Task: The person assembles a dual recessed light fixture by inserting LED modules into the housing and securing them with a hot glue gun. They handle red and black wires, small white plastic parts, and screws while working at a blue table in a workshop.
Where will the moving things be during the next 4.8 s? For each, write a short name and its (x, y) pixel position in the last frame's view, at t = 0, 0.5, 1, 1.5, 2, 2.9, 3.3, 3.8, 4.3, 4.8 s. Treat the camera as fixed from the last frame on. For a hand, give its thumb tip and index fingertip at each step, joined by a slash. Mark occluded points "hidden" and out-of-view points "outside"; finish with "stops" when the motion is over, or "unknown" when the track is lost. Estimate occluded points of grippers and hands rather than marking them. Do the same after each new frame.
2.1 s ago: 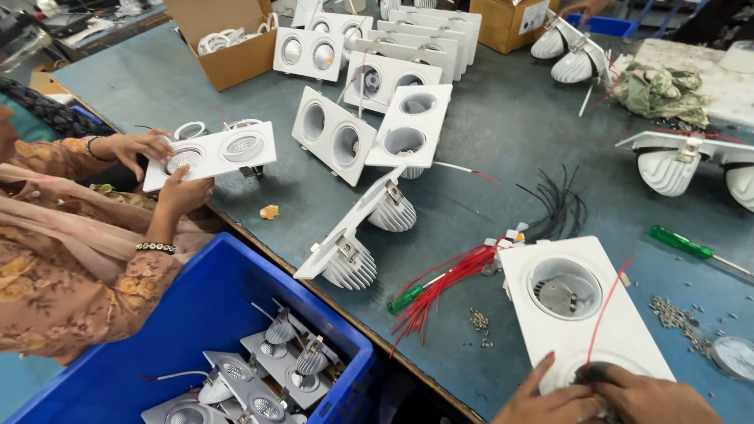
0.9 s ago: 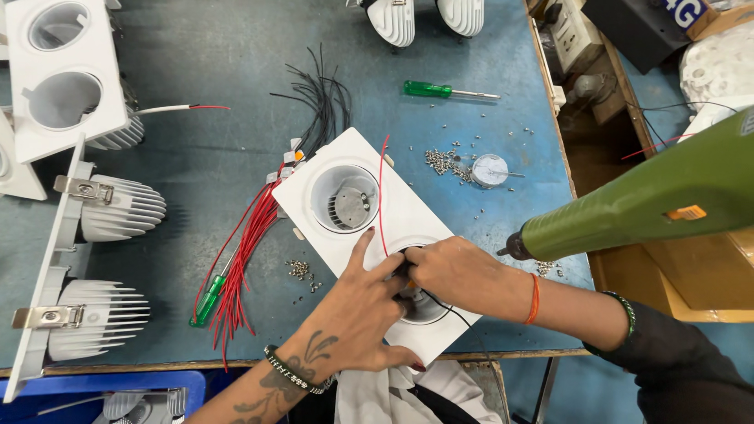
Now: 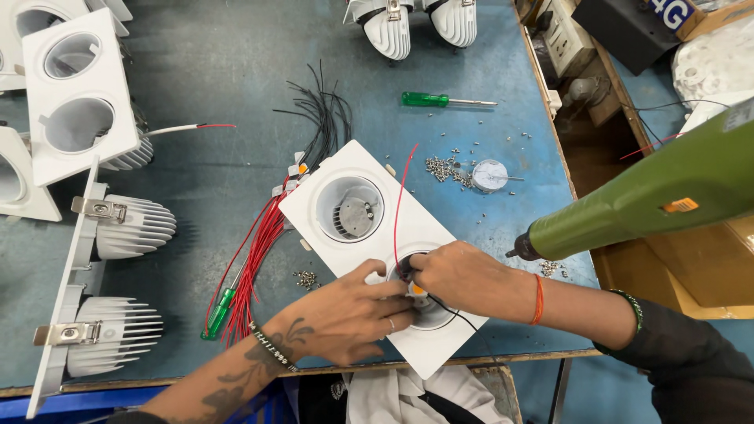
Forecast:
green electric screwdriver: (650, 194) (650, 194) (650, 194) (650, 194) (650, 194) (510, 223) (487, 218) (466, 230) (460, 241) (742, 103)
left hand: (379, 353)/(406, 319) (390, 321)/(404, 314) (392, 317)/(407, 311) (383, 311)/(397, 310) (378, 315)/(403, 309) (376, 320)/(407, 306) (376, 321)/(408, 306) (377, 323)/(410, 307) (375, 324)/(409, 308) (366, 321)/(394, 309)
right hand: (437, 283)/(433, 281) (433, 283)/(433, 279) (434, 279)/(434, 278) (438, 281)/(438, 281) (585, 292)/(592, 267) (515, 280)/(459, 233) (484, 269)/(441, 229) (466, 278)/(427, 239) (469, 290)/(421, 247) (709, 201)/(715, 93)

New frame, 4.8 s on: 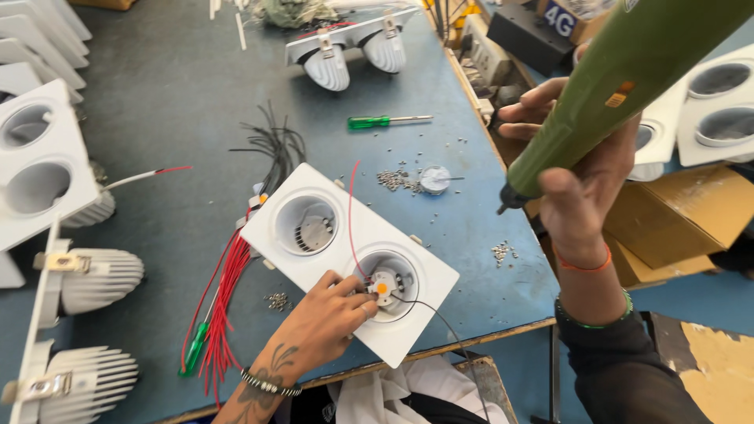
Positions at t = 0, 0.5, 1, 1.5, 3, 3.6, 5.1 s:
white dual light housing: (349, 261) (352, 257) (357, 254) (359, 249) (355, 252) (356, 255) (363, 246)
LED module with red and black wires: (382, 289) (387, 284) (393, 276) (395, 274) (387, 280) (389, 279) (397, 273)
green electric screwdriver: (603, 88) (586, 160) (586, 160) (586, 160) (586, 160) (586, 160) (472, 202)
left hand: (347, 326)/(371, 311) (350, 322)/(377, 303) (371, 323)/(393, 301) (374, 315)/(398, 293) (371, 320)/(391, 296) (368, 320)/(385, 298) (382, 280)/(363, 266)
right hand: (566, 163)/(565, 84) (463, 190)/(461, 183) (490, 214)/(491, 209) (431, 318)/(418, 307) (420, 286)/(409, 294) (445, 236)/(483, 197) (464, 247)/(417, 220)

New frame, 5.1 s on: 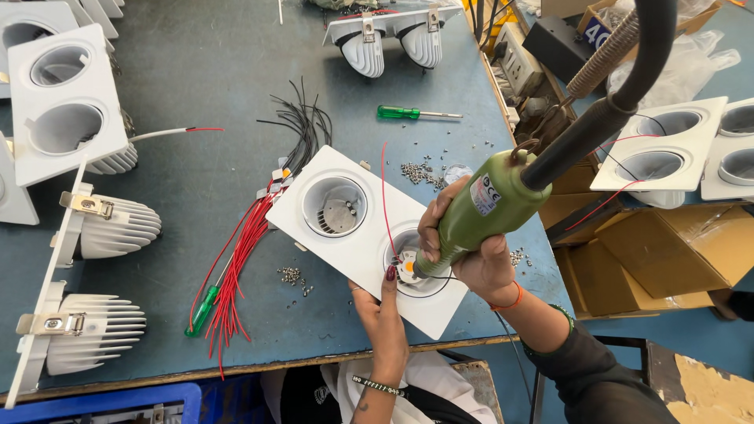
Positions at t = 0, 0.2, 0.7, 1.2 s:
green electric screwdriver: (483, 210) (479, 211) (467, 228) (475, 229)
left hand: (391, 273)/(371, 258) (390, 273)/(371, 259) (367, 279)/(362, 260) (365, 277)/(363, 258)
right hand: (497, 243)/(446, 214) (492, 243)/(441, 214) (474, 265)/(430, 228) (480, 267)/(434, 232)

